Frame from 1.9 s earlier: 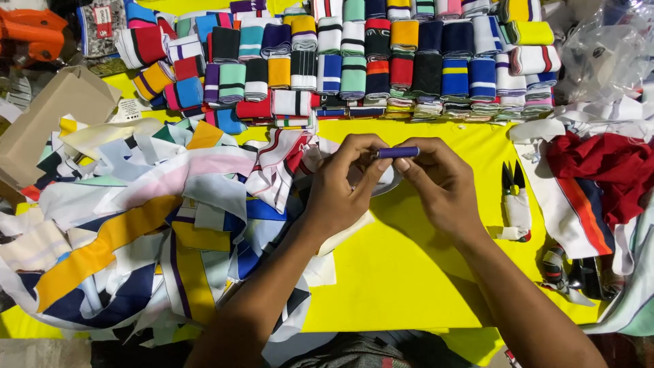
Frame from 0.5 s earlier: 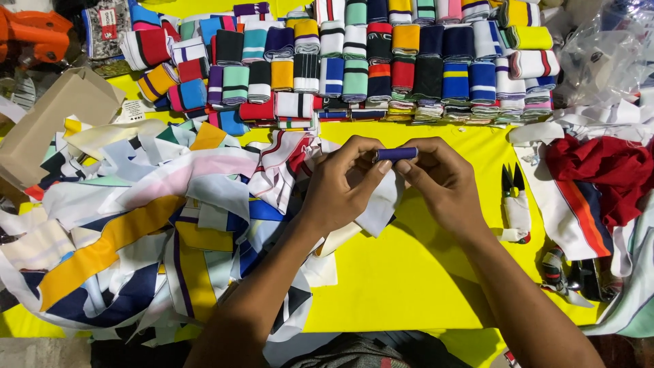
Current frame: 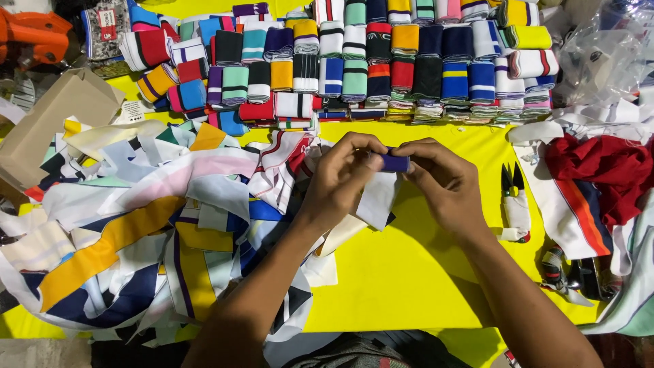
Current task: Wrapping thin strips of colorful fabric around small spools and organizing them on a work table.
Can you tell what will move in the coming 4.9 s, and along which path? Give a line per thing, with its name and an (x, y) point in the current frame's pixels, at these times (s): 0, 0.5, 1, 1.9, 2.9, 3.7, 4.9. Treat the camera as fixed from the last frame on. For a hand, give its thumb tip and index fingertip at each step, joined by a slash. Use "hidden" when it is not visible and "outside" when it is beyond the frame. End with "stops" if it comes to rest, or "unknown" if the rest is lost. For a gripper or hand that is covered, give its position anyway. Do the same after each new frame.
purple fabric roll: (392, 164) (389, 157) (389, 155) (384, 160) (390, 154) (389, 159) (383, 154)
left hand: (373, 163)/(383, 152) (387, 168)/(385, 139) (386, 165)/(383, 154) (378, 159)/(382, 145) (381, 160)/(386, 150) (376, 168)/(381, 154) (376, 158)/(380, 151)

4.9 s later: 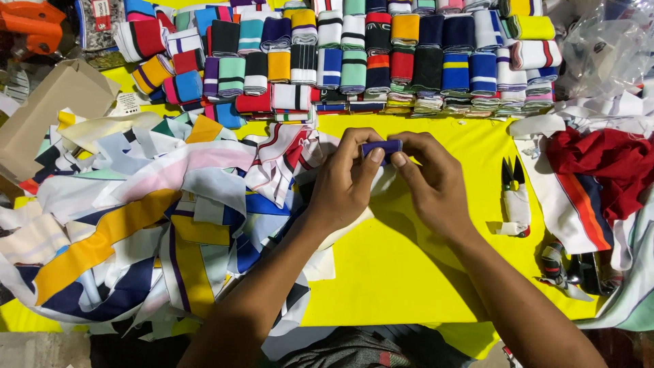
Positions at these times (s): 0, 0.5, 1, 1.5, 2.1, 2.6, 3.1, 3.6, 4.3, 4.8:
purple fabric roll: (381, 148) (385, 151) (389, 150) (389, 163) (386, 149) (386, 149) (387, 148) (389, 147) (387, 158) (382, 154)
left hand: (374, 153)/(378, 145) (384, 158)/(383, 144) (383, 163)/(383, 146) (362, 158)/(378, 150) (383, 156)/(379, 148) (383, 152)/(383, 146) (381, 156)/(380, 146) (382, 159)/(383, 146) (379, 157)/(379, 144) (388, 162)/(387, 137)
right hand: (397, 155)/(391, 137) (397, 159)/(389, 147) (399, 158)/(395, 145) (405, 162)/(400, 148) (397, 159)/(399, 139) (398, 156)/(392, 148) (395, 158)/(389, 149) (396, 159)/(394, 144) (410, 162)/(393, 146) (395, 160)/(395, 134)

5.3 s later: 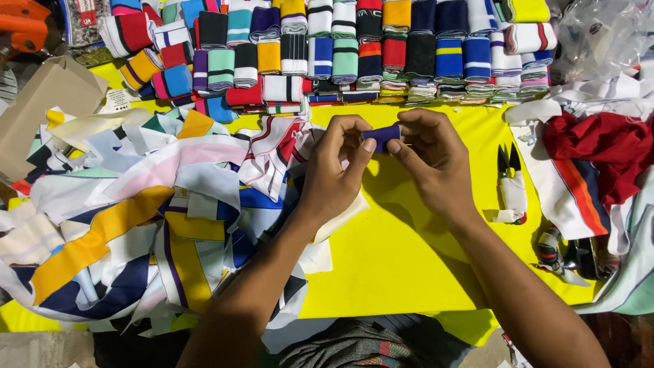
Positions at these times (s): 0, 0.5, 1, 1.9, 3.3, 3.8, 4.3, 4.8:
purple fabric roll: (381, 137) (395, 130) (522, 56) (524, 77) (511, 88) (465, 142) (392, 201) (384, 204)
left hand: (371, 144)/(367, 129) (384, 138)/(378, 122) (437, 143)/(436, 132) (481, 96)/(507, 65) (502, 104)/(508, 70) (466, 146)/(470, 135) (388, 210)/(396, 191) (423, 160)/(421, 138)
right hand: (397, 144)/(405, 116) (410, 137)/(411, 127) (542, 55)/(540, 52) (521, 98)/(528, 61) (520, 98)/(531, 71) (555, 55)/(551, 43) (533, 42)/(529, 27) (550, 48)/(549, 38)

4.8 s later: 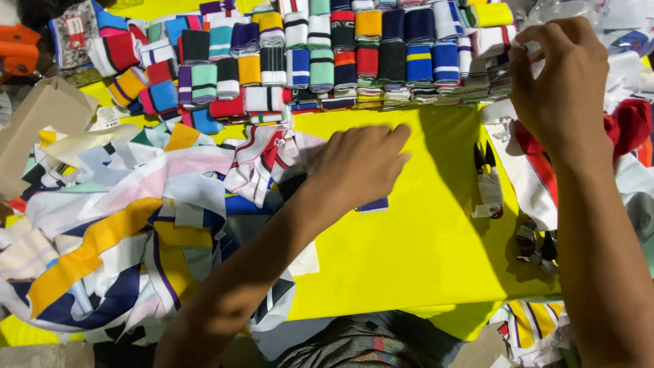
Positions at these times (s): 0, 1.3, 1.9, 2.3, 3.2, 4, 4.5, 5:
purple fabric roll: (372, 204) (372, 204) (372, 204) (372, 204) (420, 152) (487, 48) (481, 52) (481, 51)
white fabric roll with red stripe: (495, 40) (525, 28) (503, 43) (504, 48) stops
left hand: (405, 158)/(403, 137) (501, 56)/(486, 66) (458, 70)/(482, 55) (399, 167)/(405, 159) (412, 151)/(403, 117) (489, 32)/(490, 29) (472, 31)/(482, 20) (475, 8)/outside
right hand: (520, 46)/(518, 36) (534, 18)/(528, 13) (506, 50)/(513, 20) (443, 148)/(439, 139) (429, 165)/(437, 154) (481, 79)/(485, 58) (472, 82)/(479, 53) (519, 7)/(526, 23)

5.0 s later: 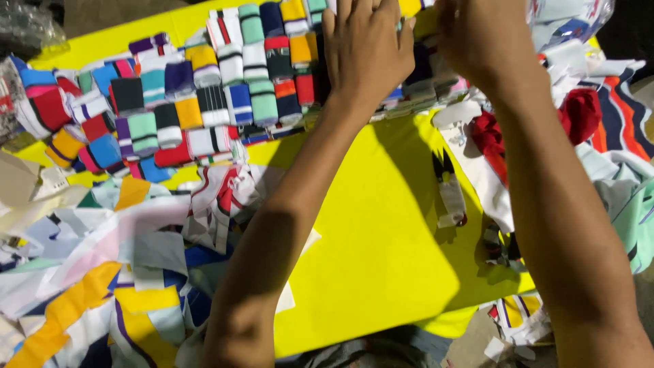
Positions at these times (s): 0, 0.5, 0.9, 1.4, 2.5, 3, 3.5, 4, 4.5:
bright yellow fabric roll: (433, 26) (433, 24) (424, 2) (397, 75) stops
mustard and white roll with navy stripe: (416, 4) (416, 4) (416, 4) (416, 4) (416, 4) (420, 4) (397, 8) (365, 76) (364, 87)
left hand: (411, 23)/(395, 10) (415, 29)/(404, 25) (401, 12)/(395, 16) (375, 96)/(373, 83) (388, 39)/(388, 20) (405, 6)/(392, 8) (391, 26)/(394, 19) (349, 95)/(343, 75) (352, 116)/(353, 95)
right hand: (458, 13)/(466, 29) (445, 28)/(438, 19) (432, 7)/outside (402, 62)/(384, 58) unknown

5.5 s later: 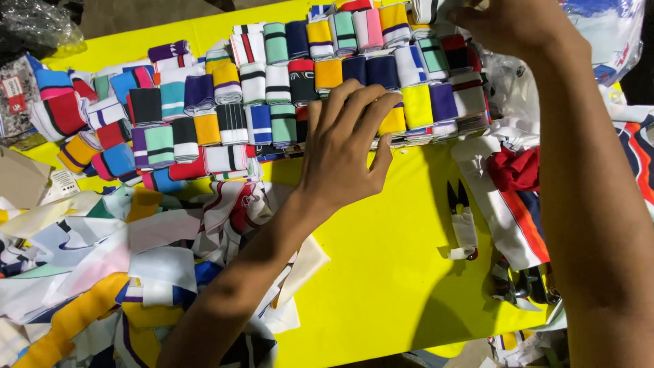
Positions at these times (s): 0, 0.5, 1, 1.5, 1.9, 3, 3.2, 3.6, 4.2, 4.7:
white fabric roll with black stripe: (395, 62) (372, 88) (361, 107) (362, 110) stops
pink, white and red fabric strip: (243, 208) (243, 208) (243, 208) (274, 205) (300, 203) (364, 209) (386, 240) (312, 206) (300, 208) (364, 195)
left hand: (385, 138)/(395, 101) (346, 145)/(349, 123) (345, 153)/(346, 132) (304, 143)/(310, 118) (290, 186)/(298, 173) (328, 232)/(341, 230) (373, 270)/(387, 267) (293, 193)/(294, 164) (260, 241)/(274, 189) (335, 305)/(362, 208)

